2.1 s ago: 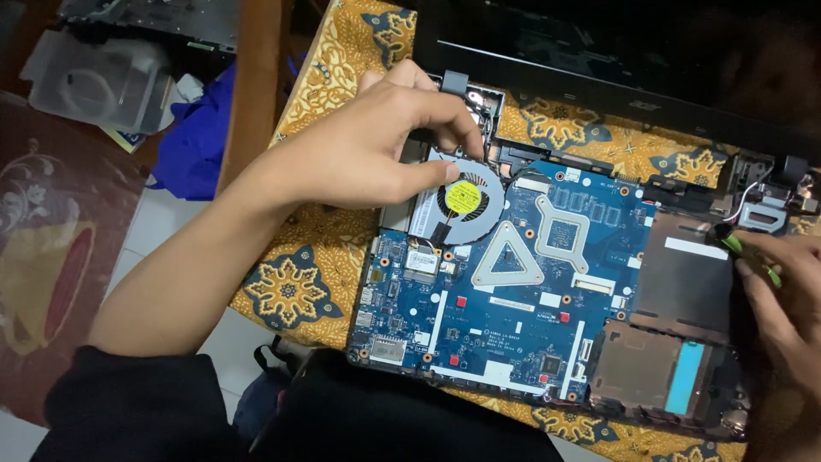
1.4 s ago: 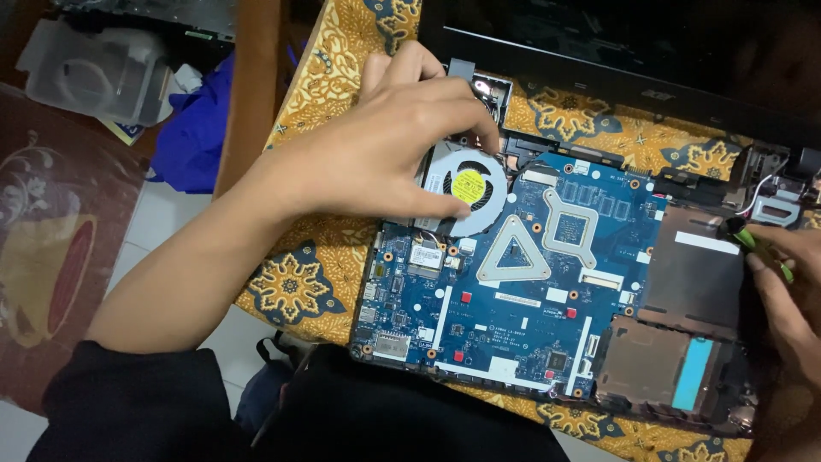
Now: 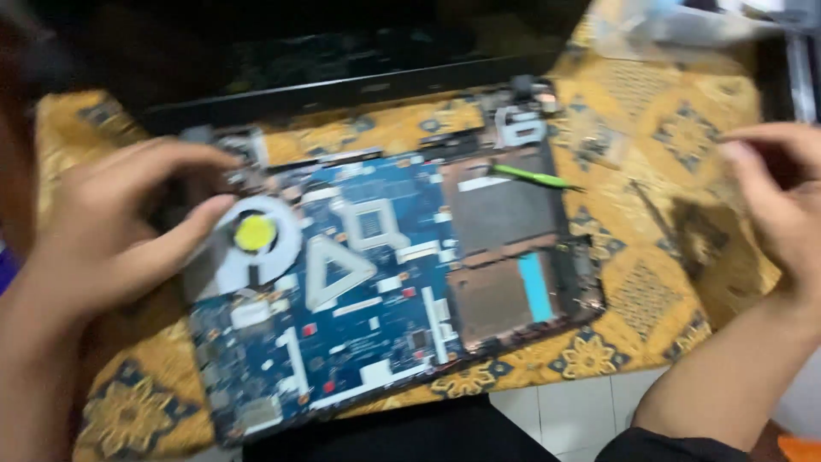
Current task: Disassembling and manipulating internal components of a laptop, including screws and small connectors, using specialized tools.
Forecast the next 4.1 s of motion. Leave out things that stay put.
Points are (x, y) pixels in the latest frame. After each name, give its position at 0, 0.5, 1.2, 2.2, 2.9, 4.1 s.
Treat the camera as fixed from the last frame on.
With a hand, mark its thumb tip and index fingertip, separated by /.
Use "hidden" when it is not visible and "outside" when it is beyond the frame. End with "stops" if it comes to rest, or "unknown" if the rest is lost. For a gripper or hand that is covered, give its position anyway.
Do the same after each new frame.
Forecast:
open Acer laptop: (378, 244) (379, 245) (381, 226) (372, 239) stops
metal tweezers: (654, 216) (666, 148) outside (745, 50) (539, 212) (548, 39)
small clear hinged tool case: hidden hidden outside (630, 45) (440, 216) (367, 201)
left hand: (224, 206)/(229, 165) (89, 71)/(61, 51) (58, 35)/outside unknown
right hand: (721, 149)/(721, 140) (677, 180)/(672, 177) outside (688, 86)/(676, 93) (512, 225)/(514, 222) (531, 58)/(542, 47)

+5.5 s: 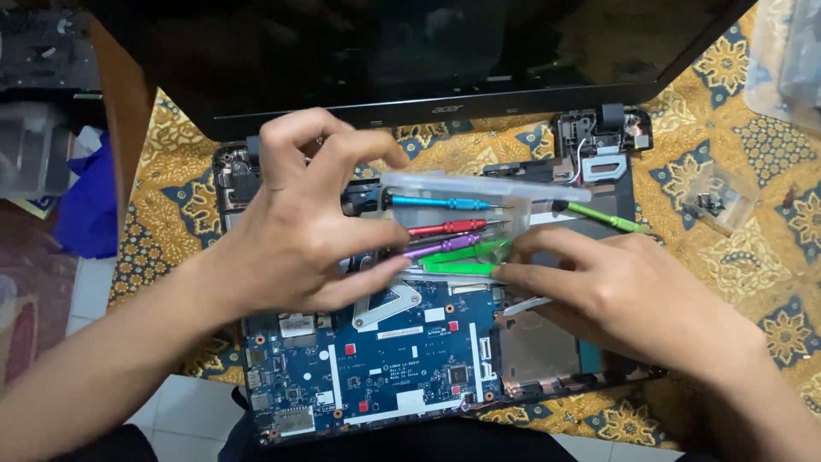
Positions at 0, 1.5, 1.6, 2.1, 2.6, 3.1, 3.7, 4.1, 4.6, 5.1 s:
metal tweezers: (526, 305) hidden hidden (564, 266) (563, 239) (561, 211) (573, 312) (576, 346) (673, 285) (750, 236)
small clear hinged tool case: (452, 231) (451, 242) (451, 243) (457, 256) (459, 246) (458, 240) (472, 248) (472, 248) (457, 240) (591, 248)
metal pry spudger: (443, 277) (443, 277) (443, 284) (447, 280) (452, 274) (457, 269) (483, 296) (460, 273) (344, 137) (432, 149)
left hand: (415, 254)/(394, 236) (414, 285)/(429, 261) (410, 293)/(420, 275) (365, 276)/(388, 283) (410, 291)/(396, 287) (413, 260)/(407, 273) (447, 289)/(430, 290) (454, 294)/(483, 277) (389, 146)/(383, 154) (473, 167)/(465, 176)
right hand: (535, 296)/(499, 266) (530, 276)/(498, 257) (526, 274)/(504, 261) (534, 267)/(519, 234) (512, 210)/(513, 179) (531, 218)/(516, 183) (518, 326)/(533, 270) (518, 329)/(509, 302) (547, 203)/(546, 187) (677, 227)/(679, 223)

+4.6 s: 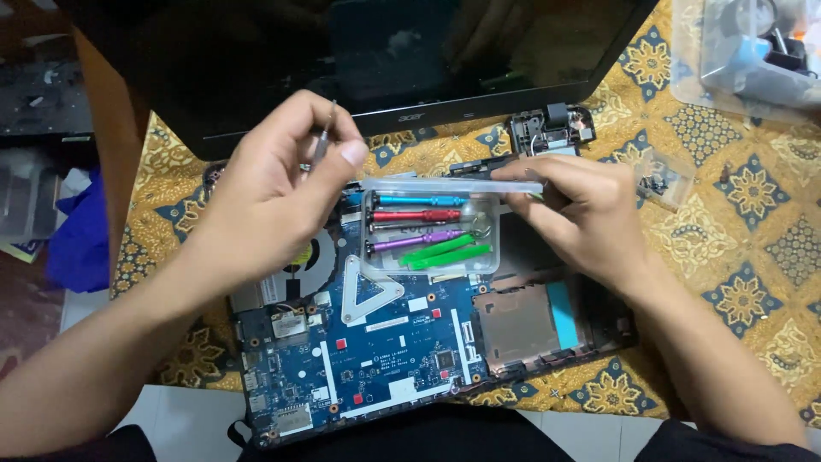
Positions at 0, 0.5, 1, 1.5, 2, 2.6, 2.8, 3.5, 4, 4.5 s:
open Acer laptop: (417, 263) (417, 263) (417, 263) (417, 263) (417, 263) (417, 263) (417, 263) (419, 247) (415, 247) (416, 229)
metal tweezers: (619, 249) (682, 205) hidden hidden hidden outside outside (700, 212) (638, 310) (660, 306)
small clear hinged tool case: (430, 228) (520, 230) (610, 221) (659, 46) (591, 3) (602, 7) (622, 6) (636, 8) stops
metal pry spudger: (321, 141) (402, 150) (495, 141) (574, 108) (430, 104) (209, 89) (191, 96) (138, 116) (138, 107) (126, 51)
left hand: (360, 146)/(356, 155) (437, 163)/(432, 174) (522, 158)/(518, 176) (593, 120)/(581, 147) (455, 123)/(460, 134) (260, 89)/(255, 96) (149, 83)/(163, 124) (173, 99)/(128, 162) (175, 89)/(139, 147) (179, 30)/(145, 91)
right hand: (506, 192)/(505, 179) (621, 204)/(623, 201) (751, 196)/(750, 193) outside outside outside (735, 9)/outside (655, 201)/(686, 252) (622, 303)/(623, 318) (636, 299)/(640, 335)

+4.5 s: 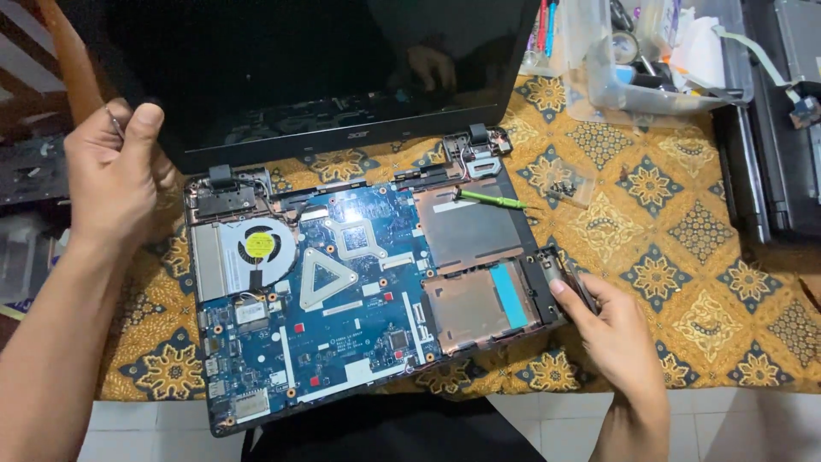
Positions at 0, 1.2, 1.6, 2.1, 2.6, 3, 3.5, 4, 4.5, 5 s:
open Acer laptop: (368, 244) (377, 260) (379, 247) stops
metal tweezers: (577, 285) (585, 311) (580, 304) (584, 302) (638, 243) (394, 239) (352, 272) (353, 270) (353, 266) (344, 288)
metal pry spudger: (115, 124) (101, 168) (107, 145) (111, 155) (129, 216) (147, 281) (240, 331) (221, 349) (196, 336) (207, 349)
left hand: (156, 105)/(131, 152) (137, 140)/(132, 178) (148, 126)/(136, 168) (151, 138)/(141, 182) (84, 193)/(82, 163) (149, 303)/(203, 285) (228, 343)/(248, 314) (216, 358)/(224, 331) (199, 346)/(213, 340) (216, 357)/(223, 348)
right hand: (557, 281)/(567, 313) (558, 306)/(561, 329) (556, 300)/(560, 322) (559, 299)/(572, 289) (616, 259)/(596, 260) (388, 236)/(385, 256) (340, 290)/(338, 278) (340, 287)/(342, 276) (340, 279)/(341, 271) (335, 300)/(336, 284)

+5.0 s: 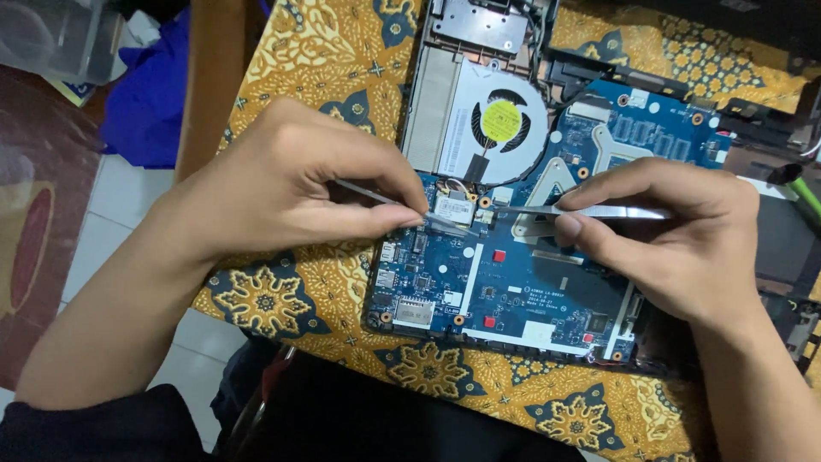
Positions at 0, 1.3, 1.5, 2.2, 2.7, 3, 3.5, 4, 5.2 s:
metal tweezers: (584, 212) (628, 193) (624, 188) (567, 217) (563, 221) (567, 224) (563, 226) (568, 224) (624, 229)
metal pry spudger: (404, 208) (322, 138) (339, 146) (419, 208) (369, 212) (372, 220) (398, 210) (439, 227) (419, 226)
left hand: (415, 225)/(424, 216) (299, 81)/(343, 216) (376, 140)/(309, 195) (386, 211)/(407, 198) (420, 275)/(444, 210) (423, 289)/(443, 212) (393, 214)/(405, 220) (420, 222)/(425, 227) (405, 220)/(421, 227)
right hand: (560, 221)/(571, 201) (586, 196)/(592, 187) (588, 191)/(593, 183) (548, 224)/(556, 208) (548, 229)/(555, 212) (551, 227)/(556, 212) (550, 233)/(554, 210) (547, 237)/(552, 214) (584, 237)/(595, 220)

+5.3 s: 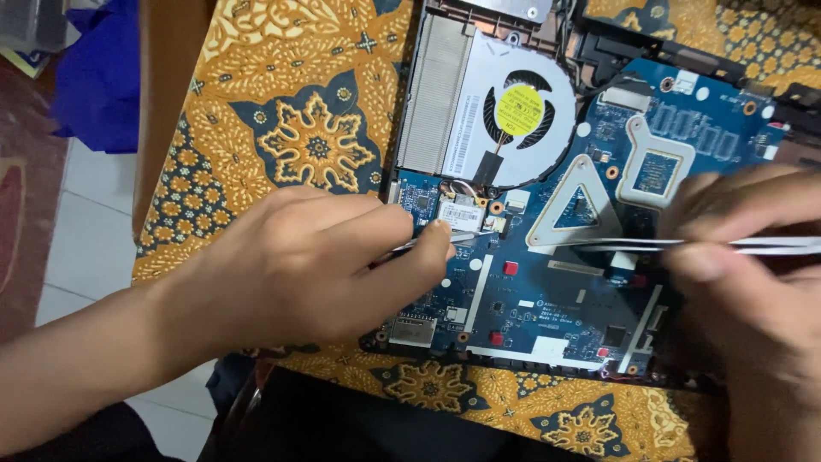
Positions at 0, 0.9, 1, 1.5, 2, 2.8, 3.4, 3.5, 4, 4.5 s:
metal tweezers: (699, 245) (629, 155) (627, 157) (624, 168) (621, 171) (617, 163) (615, 161) (619, 159) (622, 166) (619, 168)
metal pry spudger: (430, 240) (430, 242) (432, 243) (463, 243) (467, 241) (422, 208) (348, 89) (333, 89) (384, 217) (405, 296)
left hand: (409, 231)/(427, 242) (424, 234)/(437, 240) (428, 236)/(437, 242) (428, 262)/(444, 241) (433, 266)/(445, 246) (369, 230)/(406, 191) (372, 259)/(373, 223) (381, 262)/(375, 228) (439, 243)/(438, 215) (407, 270)/(491, 261)
right hand: (670, 256)/(693, 230) (548, 192)/(555, 174) (546, 194)/(551, 174) (544, 206)/(550, 183) (542, 210)/(550, 185) (540, 201)/(550, 182) (544, 197)/(546, 176) (545, 195)/(547, 176) (540, 203)/(551, 183) (544, 202)/(547, 192)

